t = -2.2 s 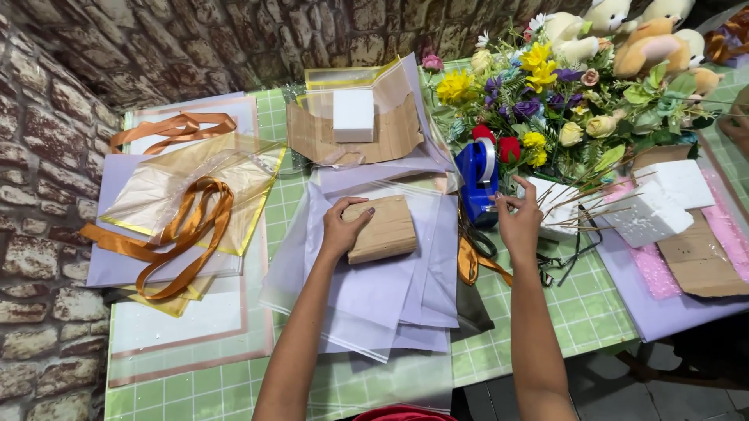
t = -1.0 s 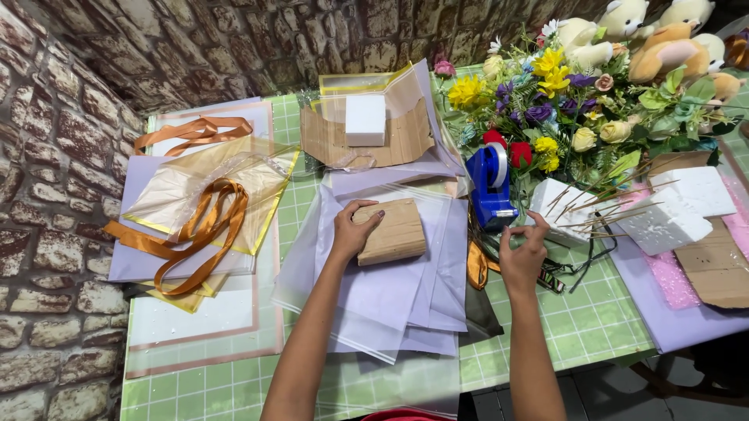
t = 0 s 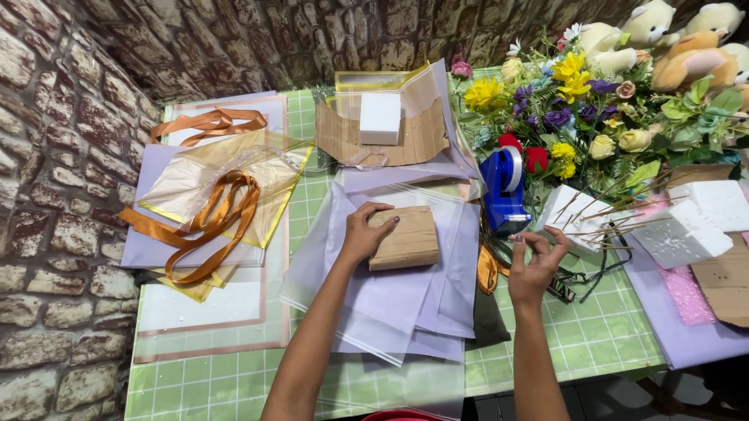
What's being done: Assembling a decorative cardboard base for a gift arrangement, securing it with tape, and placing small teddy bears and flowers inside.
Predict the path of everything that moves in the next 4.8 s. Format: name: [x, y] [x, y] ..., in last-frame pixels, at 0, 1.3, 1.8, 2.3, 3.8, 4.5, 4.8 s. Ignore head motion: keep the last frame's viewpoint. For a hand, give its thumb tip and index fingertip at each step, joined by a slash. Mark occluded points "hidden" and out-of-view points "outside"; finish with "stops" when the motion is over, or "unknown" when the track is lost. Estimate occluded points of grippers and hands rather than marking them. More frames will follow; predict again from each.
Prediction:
strip of clear tape: [523, 237] [411, 214] [414, 215] [417, 219] [405, 225] [396, 222] [396, 222]
left hand: [397, 221]/[392, 206] [398, 224]/[396, 193] [399, 223]/[403, 204] [399, 222]/[404, 210] [399, 222]/[404, 210] [379, 223]/[377, 206] [378, 223]/[377, 208]
right hand: [518, 237]/[546, 228] [435, 198]/[426, 185] [434, 196]/[424, 188] [437, 210]/[427, 202] [434, 251]/[431, 216] [409, 252]/[422, 227] [446, 239]/[469, 221]

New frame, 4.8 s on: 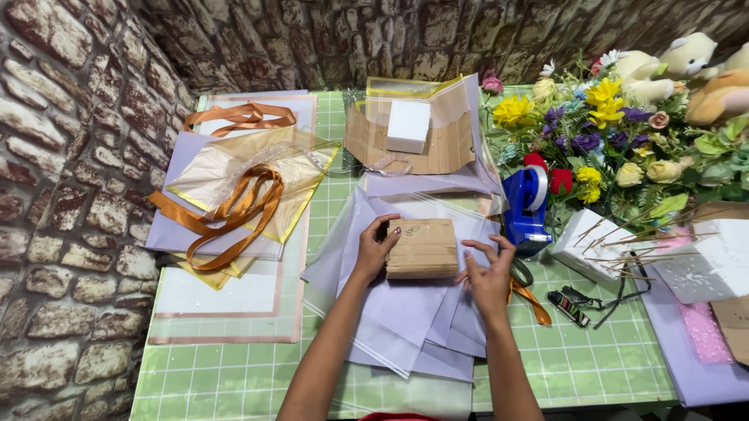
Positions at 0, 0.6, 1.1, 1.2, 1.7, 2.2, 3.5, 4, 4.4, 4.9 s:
strip of clear tape: hidden hidden hidden [542, 252] [550, 263] [501, 258] [413, 229] stops
right hand: [467, 254]/[492, 237] [545, 230]/[569, 211] [549, 246]/[579, 232] [544, 258]/[573, 244] [546, 268]/[570, 252] [508, 266]/[527, 243] [435, 240]/[429, 205] [432, 239]/[430, 201] [432, 240]/[436, 197] [424, 244]/[414, 206]

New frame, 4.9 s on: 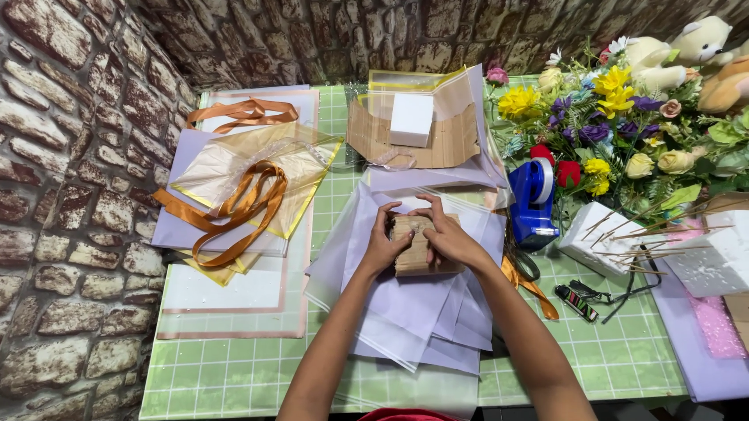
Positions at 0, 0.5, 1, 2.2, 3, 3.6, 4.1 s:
strip of clear tape: hidden hidden hidden hidden [552, 240] [555, 241] [517, 249]
left hand: [412, 234]/[399, 203] [412, 229]/[408, 216] [399, 220]/[400, 211] [405, 223]/[402, 210] stops
right hand: [429, 237]/[418, 199] [456, 223]/[462, 183] [470, 251]/[471, 224] [555, 224]/[593, 207] [547, 244]/[569, 229] [548, 248]/[571, 229] [522, 255]/[538, 228]

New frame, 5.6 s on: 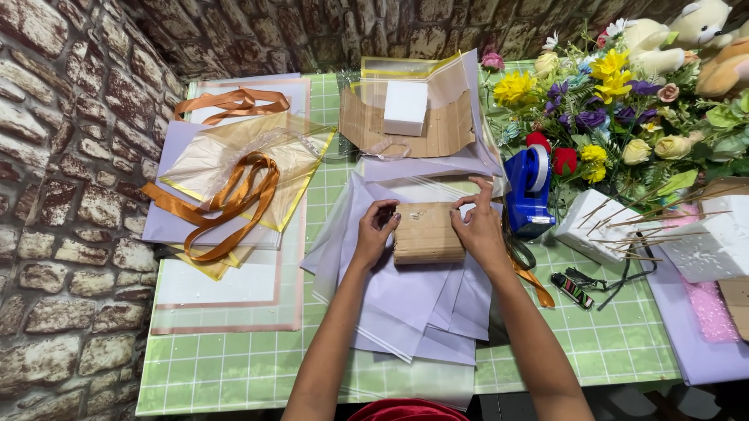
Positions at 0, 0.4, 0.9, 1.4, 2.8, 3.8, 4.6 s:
brown cardboard box with foam inside: [428, 233] [428, 233] [428, 232] [426, 234] [437, 228] [434, 205] [431, 211]
left hand: [400, 214]/[396, 200] [402, 214]/[397, 200] [401, 214]/[397, 201] [401, 215]/[397, 202] [403, 219]/[402, 200] [415, 233]/[411, 207] [420, 248]/[422, 215]
right hand: [457, 214]/[471, 179] [455, 216]/[470, 179] [455, 216]/[479, 179] [455, 219]/[457, 191] [465, 230]/[504, 197] [437, 245]/[444, 248] [478, 223]/[490, 201]

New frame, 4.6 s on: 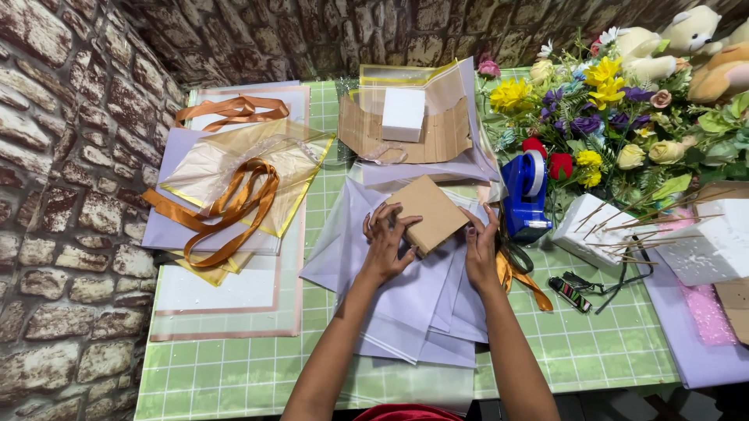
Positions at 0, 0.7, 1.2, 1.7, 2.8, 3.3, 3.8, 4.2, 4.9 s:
brown cardboard box with foam inside: [427, 215] [428, 209] [429, 209] [430, 210] [430, 208] [426, 210] [414, 205] stops
thin wooden skewer: hidden hidden hidden [613, 246] [484, 233] [468, 233] [455, 236] [459, 234] [450, 234]
left hand: [417, 252]/[419, 219] [412, 229]/[403, 206] [407, 230]/[406, 207] [408, 230]/[406, 208] [426, 249]/[408, 204] [421, 253]/[407, 213] [412, 240]/[390, 200] stops
right hand: [474, 227]/[485, 204] [546, 229]/[544, 224] [581, 233]/[596, 245] [602, 245]/[598, 246] [475, 232]/[511, 222] [468, 231]/[481, 224] [470, 233]/[478, 237] [478, 236]/[479, 241] [461, 240]/[463, 246]

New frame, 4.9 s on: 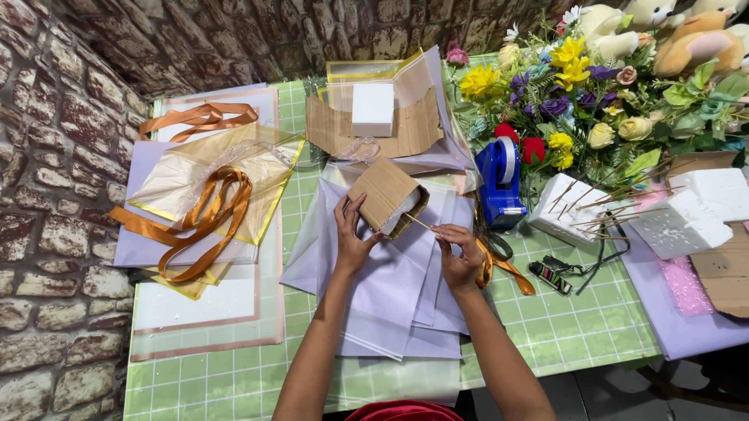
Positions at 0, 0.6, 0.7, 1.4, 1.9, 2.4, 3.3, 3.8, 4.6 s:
right hand: [437, 231]/[440, 237] [431, 233]/[434, 243] [433, 233]/[436, 244] [432, 234]/[432, 245] [432, 231]/[432, 242] [427, 230]/[427, 240] [426, 225]/[425, 236] stops

